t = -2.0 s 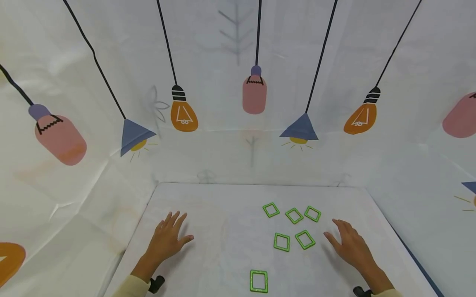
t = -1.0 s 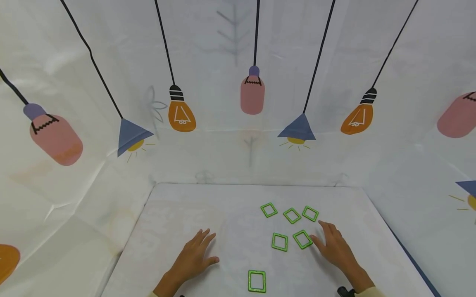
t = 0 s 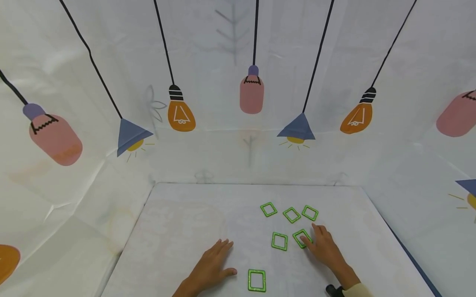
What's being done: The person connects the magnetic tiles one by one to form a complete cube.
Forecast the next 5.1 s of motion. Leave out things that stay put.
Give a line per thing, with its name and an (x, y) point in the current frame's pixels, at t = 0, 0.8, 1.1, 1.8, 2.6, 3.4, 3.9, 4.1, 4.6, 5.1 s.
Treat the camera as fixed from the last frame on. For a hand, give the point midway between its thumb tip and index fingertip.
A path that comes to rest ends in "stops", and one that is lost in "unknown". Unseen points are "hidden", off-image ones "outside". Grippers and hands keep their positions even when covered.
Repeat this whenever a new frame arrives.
green square magnetic tile: (302, 238) (302, 238) (302, 238) (302, 237) (301, 234) (303, 236) (297, 236) (292, 237) (278, 244) (267, 251)
left hand: (234, 262) (247, 270) (251, 274) (255, 284) (256, 285) (255, 281) stops
right hand: (310, 234) (308, 238) (306, 240) (306, 241) (304, 238) (304, 245) (297, 244) (291, 246) (277, 252) (267, 260)

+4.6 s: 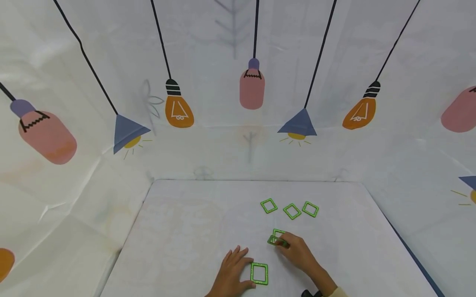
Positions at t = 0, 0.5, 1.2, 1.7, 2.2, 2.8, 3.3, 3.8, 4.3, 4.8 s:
green square magnetic tile: (279, 242) (268, 249) (263, 255) (263, 257) stops
left hand: (256, 278) (257, 278) (256, 277) (256, 277) (256, 276) (256, 277) (256, 277) (259, 265) stops
right hand: (278, 250) (267, 258) (262, 263) stops

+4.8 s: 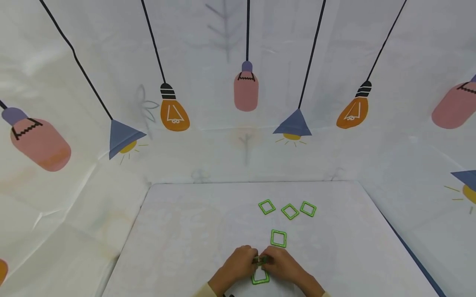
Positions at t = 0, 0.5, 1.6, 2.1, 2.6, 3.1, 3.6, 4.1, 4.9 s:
green square magnetic tile: (278, 238) (278, 238) (279, 237) (280, 238) (282, 239) (282, 242) (277, 247) (271, 253) (269, 256)
right hand: (262, 268) (278, 250) (283, 242) (282, 245) (282, 249) (282, 252) (275, 257) (269, 263) (269, 265)

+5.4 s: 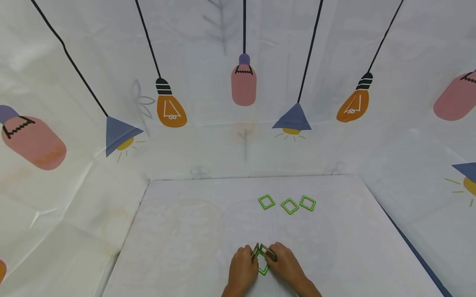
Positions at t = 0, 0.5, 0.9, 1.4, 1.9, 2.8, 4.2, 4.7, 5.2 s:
green square magnetic tile: (269, 252) (268, 253) (268, 253) (267, 252) (267, 251) (264, 249) (258, 248) stops
left hand: (255, 263) (256, 264) (255, 264) (259, 261) (248, 251) (258, 256) (254, 259) stops
right hand: (269, 261) (269, 261) (268, 261) (267, 261) (266, 260) (267, 257) (268, 208) (268, 208) (269, 204)

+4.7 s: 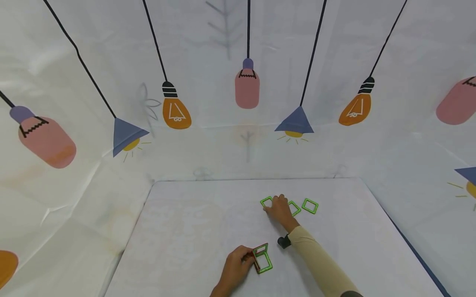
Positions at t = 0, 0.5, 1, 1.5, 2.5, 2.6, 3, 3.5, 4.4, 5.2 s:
green square magnetic tile: (269, 203) (268, 202) (273, 210) (279, 216) (276, 237) (276, 239) (273, 245) stops
right hand: (270, 210) (271, 206) (275, 217) (281, 225) (278, 246) (277, 249) (275, 253) stops

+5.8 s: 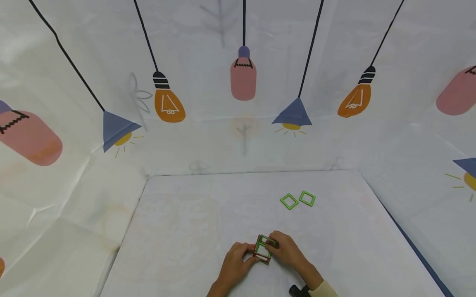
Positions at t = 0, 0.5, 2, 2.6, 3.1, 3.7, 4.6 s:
green square magnetic tile: (257, 244) (257, 245) (255, 250) (254, 254) stops
green square magnetic tile: (268, 242) (268, 242) (261, 241) (258, 242) stops
green square magnetic tile: (289, 201) (289, 201) (289, 201) (289, 201) (289, 201) (287, 204) (277, 236)
left hand: (258, 258) (258, 256) (255, 247) (254, 251) stops
right hand: (268, 250) (268, 250) (275, 243) (296, 207) (293, 206) (289, 209) (282, 245)

